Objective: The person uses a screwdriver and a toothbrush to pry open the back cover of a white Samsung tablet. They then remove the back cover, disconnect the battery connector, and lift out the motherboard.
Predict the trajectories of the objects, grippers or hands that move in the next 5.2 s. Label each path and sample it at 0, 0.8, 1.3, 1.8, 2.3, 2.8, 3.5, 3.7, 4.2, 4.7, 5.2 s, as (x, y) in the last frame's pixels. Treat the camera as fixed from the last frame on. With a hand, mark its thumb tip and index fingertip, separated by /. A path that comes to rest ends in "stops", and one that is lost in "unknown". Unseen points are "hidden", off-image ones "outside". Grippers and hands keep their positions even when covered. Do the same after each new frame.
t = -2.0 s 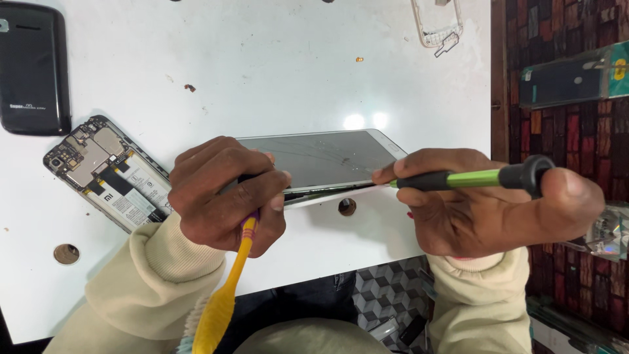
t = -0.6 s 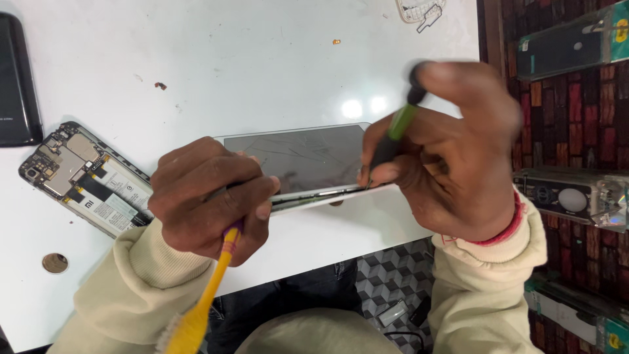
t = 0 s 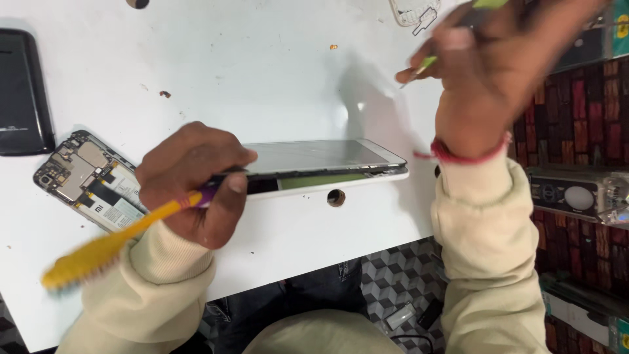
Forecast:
Samsung tablet with cracked screen: (300, 156) (260, 111) (256, 97) (257, 94) (251, 96) (235, 75) (246, 77) (242, 73) (223, 92) (219, 82) (187, 83)
white tablet back cover: (310, 190) (262, 152) (266, 147) (266, 144) (262, 147) (249, 124) (258, 125) (256, 124) (278, 187) (527, 47) (371, 34)
blue motherboard: hidden hidden hidden hidden hidden hidden (170, 95) (165, 93) (251, 118) (249, 110) (209, 111)
green and black screwdriver: (457, 34) hidden hidden hidden hidden hidden hidden hidden (319, 76) stops
yellow and purple toothbrush: (172, 208) (98, 97) (126, 93) (133, 95) (120, 94) (98, 112) (96, 102) (90, 101) (137, 126) (119, 125) (90, 120)
left hand: (243, 164)/(246, 157) (187, 120)/(201, 116) (165, 98)/(209, 97) (172, 87)/(202, 90) (158, 80)/(187, 88) (128, 80)/(154, 83) (115, 90)/(163, 128) (110, 86)/(159, 127) (133, 85)/(174, 88) (119, 77)/(159, 90) (48, 60)/(77, 80)
right hand: (434, 41)/outside (323, 147)/(335, 95) (331, 126)/(338, 86) (336, 121)/(343, 89) (333, 124)/(345, 97) (310, 141)/(337, 64) (312, 122)/(349, 78) (315, 122)/(355, 78) (315, 134)/(326, 122) (479, 13)/(465, 20) (407, 63)/(389, 26)

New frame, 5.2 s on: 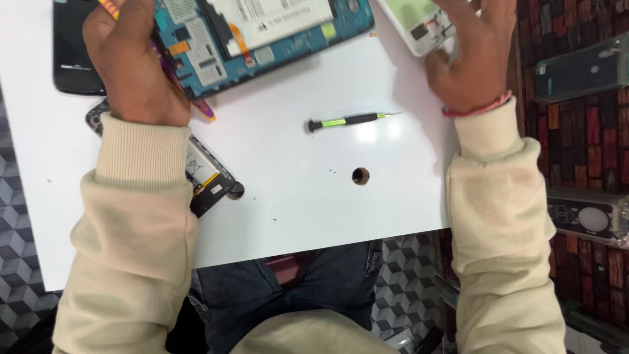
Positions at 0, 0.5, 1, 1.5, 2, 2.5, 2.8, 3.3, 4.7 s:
Samsung tablet with cracked screen: (260, 25) (239, 9) (258, 48) (289, 135) (303, 154) (312, 174) (312, 173) (314, 178) (319, 181)
white tablet back cover: (418, 18) (348, 20) stops
blue motherboard: (270, 59) (257, 36) (266, 96) (273, 167) (287, 176) (286, 188) (287, 187) (289, 194) (293, 195)
green and black screwdriver: (352, 120) (352, 120) (360, 141) (381, 68) (359, 159) (385, 158) (398, 125) (387, 139) (351, 200)
yellow and purple toothbrush: (162, 54) (151, 53) (137, 40) (222, 49) (261, 76) (267, 100) (267, 101) (249, 71) (167, 105)
left hand: outside/(161, 15) outside/(148, 6) outside/(176, 23) (267, 53)/(274, 57) (283, 72)/(283, 66) (291, 97)/(306, 85) (292, 101)/(302, 83) (268, 77)/(253, 71) (302, 126)/(306, 95)
right hand: (446, 50)/(435, 10) (330, 161)/(343, 118) (362, 155)/(355, 137) (390, 65)/(377, 61) (345, 161)/(340, 140) (370, 161)/(358, 141) (383, 128)/(360, 108) (350, 131)/(354, 116) (331, 189)/(329, 187)

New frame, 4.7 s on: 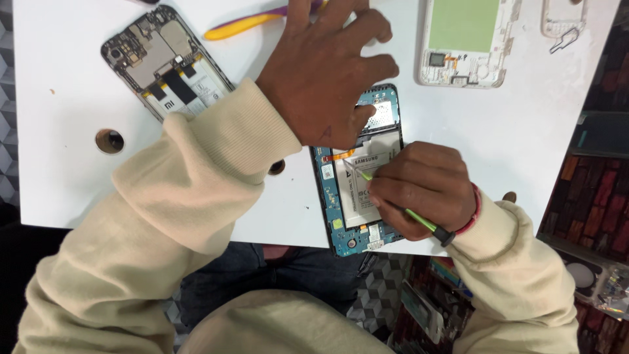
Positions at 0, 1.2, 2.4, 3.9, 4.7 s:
green and black screwdriver: (401, 205) (408, 271) (429, 136) stops
left hand: (361, 108)/(381, 75) (358, 107)/(364, 95) (378, 123)/(388, 94) (374, 111)/(391, 89) (379, 107)/(387, 94)
right hand: (377, 185)/(378, 183) (390, 246)/(392, 248) (384, 247)/(394, 219) (375, 232)/(368, 227) (372, 231)/(367, 230)

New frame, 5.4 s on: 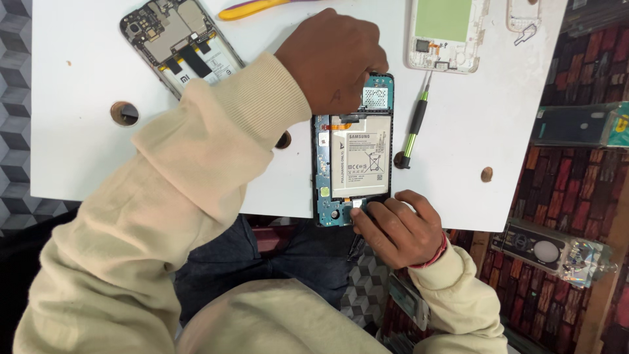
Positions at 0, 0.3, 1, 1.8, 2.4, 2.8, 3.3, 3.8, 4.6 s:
blue motherboard: (322, 155) (321, 158) (335, 154) (476, 41) (457, 42) stops
left hand: (358, 73)/(374, 71) (359, 69)/(366, 75) (367, 51)/(383, 53) (364, 96)/(384, 68) (368, 92)/(379, 70) (365, 93)/(374, 76) (360, 94)/(365, 82) (360, 90)/(365, 81) (369, 89)/(369, 72)
right hand: (353, 220)/(357, 207) (349, 222)/(359, 214) (379, 215)/(379, 211) (532, 99)/(526, 94) (352, 212)/(357, 193) (343, 201)/(348, 188) (339, 195)/(340, 183) (345, 194)/(336, 186) (317, 218)/(322, 207)

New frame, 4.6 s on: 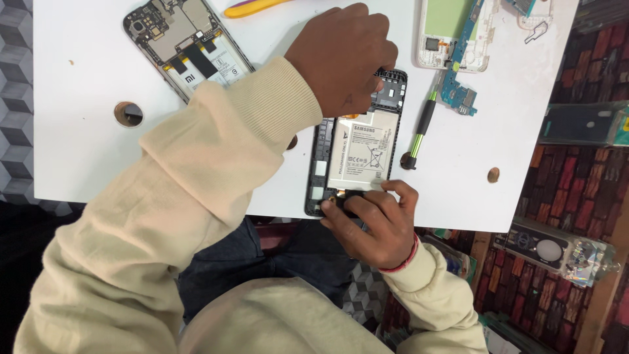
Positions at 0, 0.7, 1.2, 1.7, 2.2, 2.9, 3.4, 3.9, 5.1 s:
Samsung tablet with cracked screen: (356, 146) (359, 145) (361, 149) (365, 156) (410, 167) (450, 43) (437, 32) (433, 30) (359, 31)
left hand: (375, 87)/(375, 69) (378, 85)/(378, 68) (380, 89)/(380, 70) (380, 102)/(381, 70) (413, 93)/(403, 71) outside/(400, 8) outside outside outside
right hand: (320, 217)/(325, 206) (327, 222)/(340, 219) (350, 210)/(344, 216) (362, 223)/(359, 227) (424, 219)/(440, 214) (564, 48)/(515, 19) (546, 28)/(503, 22) (541, 35)/(482, 51) (412, 98)/(425, 75)

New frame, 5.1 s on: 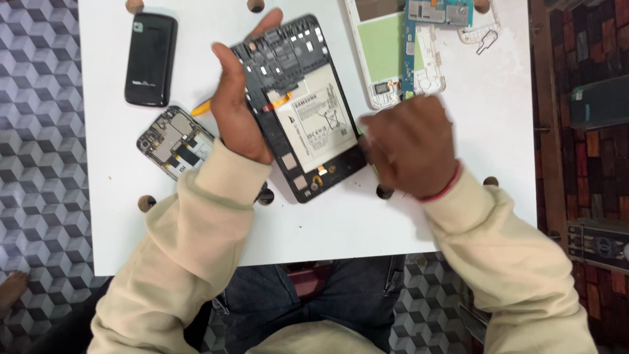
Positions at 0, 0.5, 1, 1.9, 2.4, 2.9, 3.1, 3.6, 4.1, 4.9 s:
Samsung tablet with cracked screen: (300, 108) (293, 106) (301, 118) (308, 122) (310, 123) (321, 139) (324, 139) (331, 139) (326, 115) (323, 174)
green and black screwdriver: (371, 162) (362, 157) (388, 103) (411, 149) (404, 148) (416, 139) (416, 141) (453, 152) (404, 162) (368, 216)
left hand: (214, 49)/(280, 21) (210, 50)/(277, 19) (240, 57)/(287, 71) (247, 62)/(285, 57) (245, 60)/(288, 56) (309, 107)/(309, 69) (316, 108)/(313, 70) (324, 112)/(316, 76) (290, 85)/(284, 42) (331, 97)/(358, 90)
right hand: (358, 144)/(357, 124) (378, 158)/(363, 143) (391, 117)/(386, 89) (370, 150)/(384, 129) (375, 139)/(384, 127) (388, 135)/(400, 116) (388, 133)/(399, 119) (419, 137)/(422, 123) (385, 170)/(371, 146) (344, 241)/(324, 203)

